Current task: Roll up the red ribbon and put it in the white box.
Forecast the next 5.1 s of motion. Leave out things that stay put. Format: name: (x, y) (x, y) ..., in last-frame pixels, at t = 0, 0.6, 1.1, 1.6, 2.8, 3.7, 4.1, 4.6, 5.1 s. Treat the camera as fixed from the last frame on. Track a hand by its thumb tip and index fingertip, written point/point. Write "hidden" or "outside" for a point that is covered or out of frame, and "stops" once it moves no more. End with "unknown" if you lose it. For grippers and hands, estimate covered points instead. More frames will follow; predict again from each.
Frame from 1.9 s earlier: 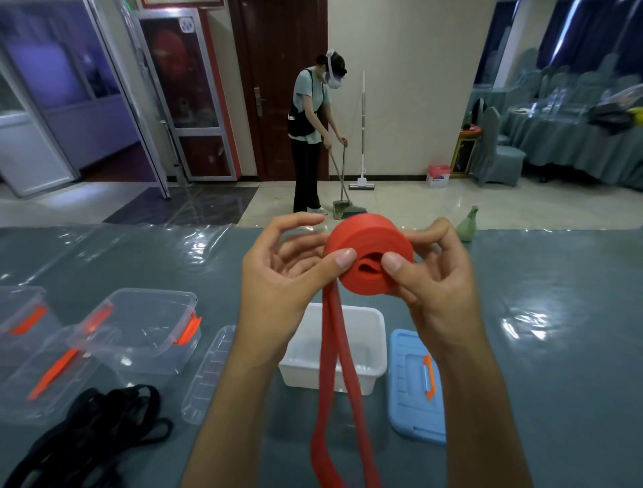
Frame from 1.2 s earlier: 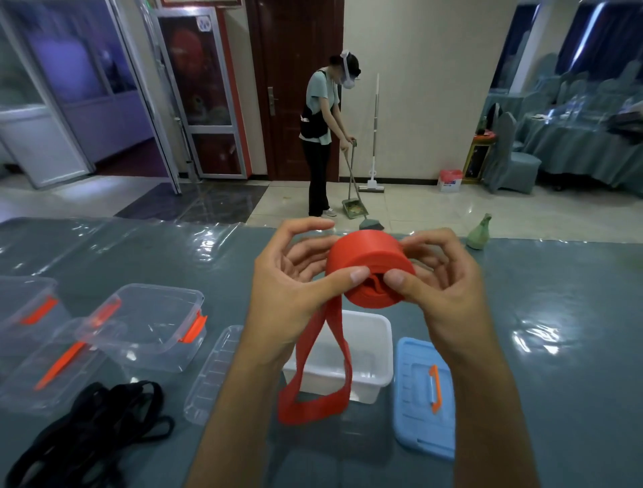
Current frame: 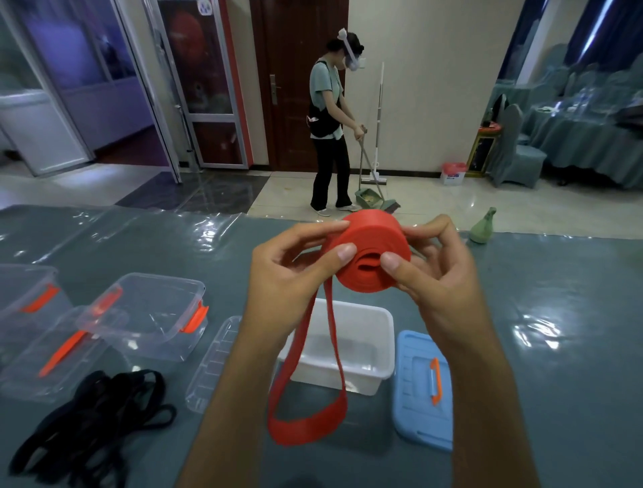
red ribbon: (367, 254) (365, 255) (363, 253) (360, 249) (367, 274) (364, 278) (338, 291) (352, 284) (368, 282)
left hand: (346, 247)/(341, 219) (341, 249)/(325, 233) (350, 257)/(327, 225) (348, 254)/(330, 218) (346, 272)/(332, 242) (329, 276)/(327, 249) (318, 278)/(312, 255) (330, 286)/(322, 243) (332, 281)/(331, 248)
right hand: (382, 256)/(404, 235) (382, 258)/(403, 218) (383, 249)/(398, 220) (375, 244)/(388, 220) (383, 272)/(401, 239) (380, 287)/(397, 253) (359, 307)/(376, 257) (369, 289)/(386, 255) (392, 290)/(407, 252)

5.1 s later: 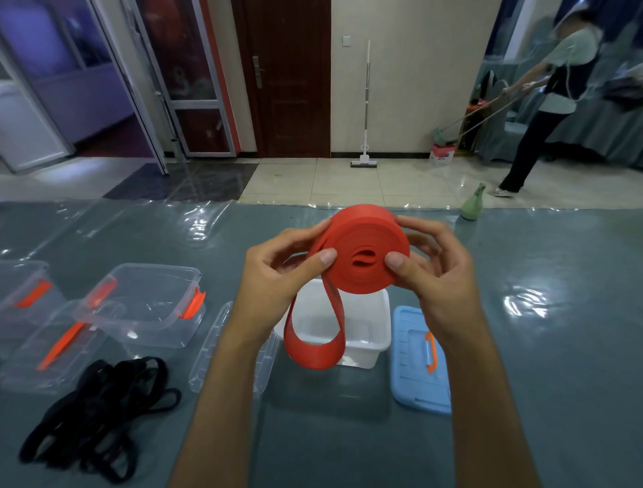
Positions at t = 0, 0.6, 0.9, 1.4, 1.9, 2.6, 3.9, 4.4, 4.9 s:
red ribbon: (363, 252) (343, 264) (350, 248) (349, 246) (367, 249) (358, 238) (364, 286) (342, 293) (336, 308)
left hand: (328, 251)/(325, 220) (324, 249)/(310, 222) (318, 252)/(312, 216) (312, 251)/(307, 220) (327, 249)/(323, 233) (318, 236)/(315, 243) (334, 291)/(326, 277) (318, 284)/(310, 277) (322, 291)/(316, 291)
right hand: (387, 257)/(400, 221) (364, 267)/(386, 249) (368, 251)/(382, 221) (354, 254)/(380, 227) (373, 241)/(386, 215) (366, 229)/(384, 207) (388, 273)/(390, 275) (360, 281)/(357, 274) (351, 298)/(351, 297)

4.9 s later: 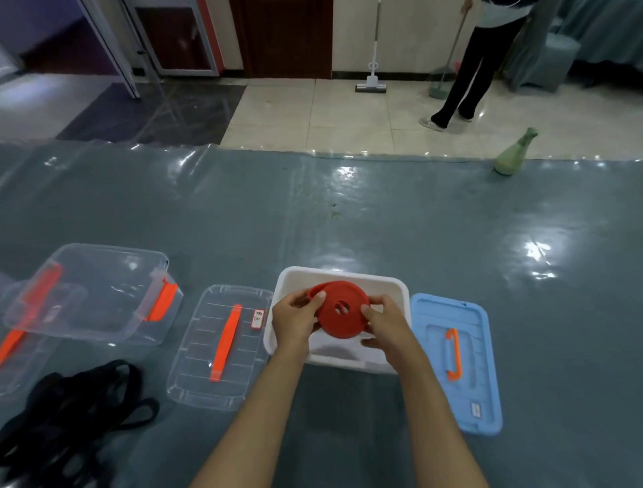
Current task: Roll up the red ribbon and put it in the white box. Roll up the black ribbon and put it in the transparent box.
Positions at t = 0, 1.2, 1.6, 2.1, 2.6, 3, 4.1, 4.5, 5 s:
red ribbon: (342, 308) (337, 322) stops
black ribbon: (70, 423) (70, 423) (70, 423) (70, 423) (102, 419) (89, 426) (30, 427) outside outside
left hand: (325, 295)/(317, 292) (323, 304)/(322, 303) (271, 388)/(272, 382) (147, 446)/(150, 442) (25, 460)/(42, 430) outside/(1, 413) outside outside outside
right hand: (363, 303)/(363, 301) (356, 315)/(362, 304) (356, 388)/(352, 375) (234, 449)/(231, 440) (92, 470)/(105, 450) (74, 450)/(83, 452) (60, 396)/(74, 415) outside outside

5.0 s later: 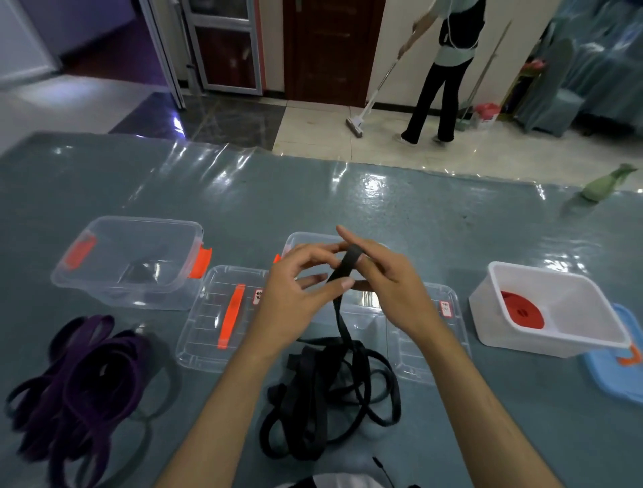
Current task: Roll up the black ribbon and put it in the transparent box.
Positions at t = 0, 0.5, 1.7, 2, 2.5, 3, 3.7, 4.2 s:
black ribbon: (323, 382) (334, 394) (328, 399) (330, 387) (335, 386) (342, 386) (344, 389) (349, 389)
left hand: (349, 280)/(340, 266) (354, 298)/(353, 285) (349, 283)/(357, 259) (321, 263)/(328, 252) (351, 269)/(347, 256) (373, 275)/(369, 259) (384, 288)/(383, 273) (377, 275)/(374, 267)
right hand: (357, 257)/(339, 230) (391, 266)/(390, 250) (373, 263)/(380, 261) (386, 250)/(382, 251) (387, 245)/(369, 255) (373, 264)/(372, 254) (390, 268)/(399, 261) (382, 261)/(379, 271)

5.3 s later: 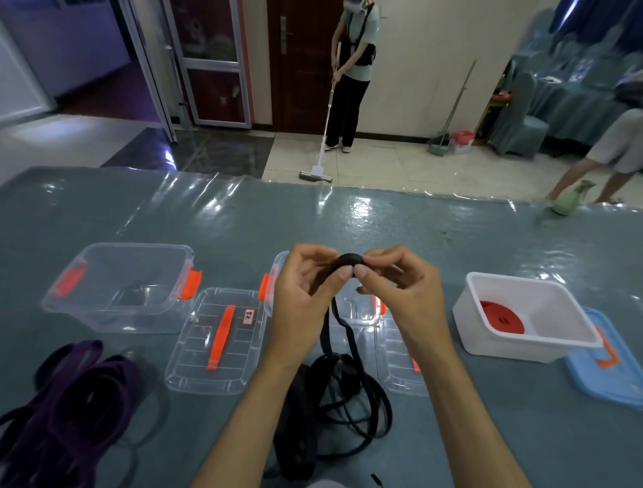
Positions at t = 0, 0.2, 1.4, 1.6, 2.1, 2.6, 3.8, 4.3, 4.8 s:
black ribbon: (327, 392) (326, 392) (316, 396) (314, 395) (318, 393) (321, 393) (320, 392) (315, 390) (315, 392)
left hand: (346, 269)/(335, 253) (339, 262)/(337, 256) (341, 261)/(341, 244) (340, 257)/(340, 242) (344, 263)/(343, 243) (346, 268)/(343, 252) (351, 265)/(339, 252) (340, 257)/(335, 237) (345, 258)/(343, 239)
right hand: (360, 272)/(366, 270) (351, 273)/(361, 262) (364, 266)/(372, 267) (362, 262)/(371, 256) (370, 262)/(374, 255) (368, 263)/(376, 260) (362, 251)/(372, 244) (360, 258)/(373, 257) (364, 258)/(373, 247)

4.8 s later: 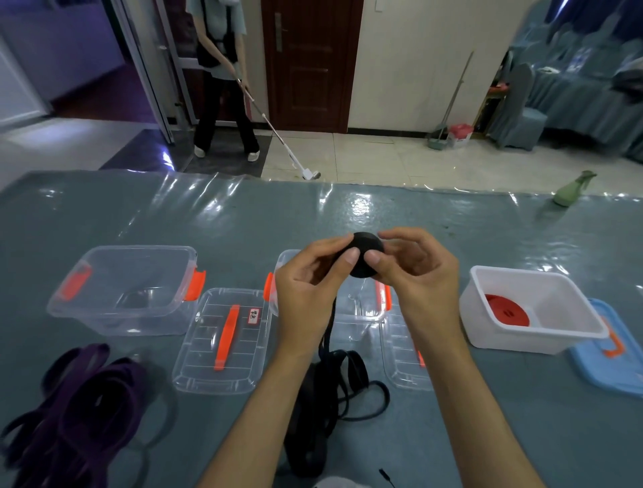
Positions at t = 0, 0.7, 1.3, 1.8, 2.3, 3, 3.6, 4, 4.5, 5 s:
black ribbon: (327, 390) (314, 396) (319, 391) (316, 389) (312, 390) (316, 394) (315, 391) stops
left hand: (352, 255)/(350, 236) (348, 253)/(341, 237) (351, 256)/(350, 242) (348, 255)/(342, 236) (350, 268)/(346, 243) (349, 273)/(341, 260) (356, 263)/(352, 242) (350, 254)/(348, 237) (362, 255)/(360, 236) (368, 265)/(363, 245)
right hand: (371, 254)/(380, 243) (378, 247)/(389, 232) (376, 247)/(376, 239) (370, 254)/(384, 253) (371, 251)/(379, 244) (365, 255)/(365, 250) (369, 258)/(380, 244) (380, 249)/(387, 235) (388, 249)/(390, 233) (382, 251)/(387, 232)

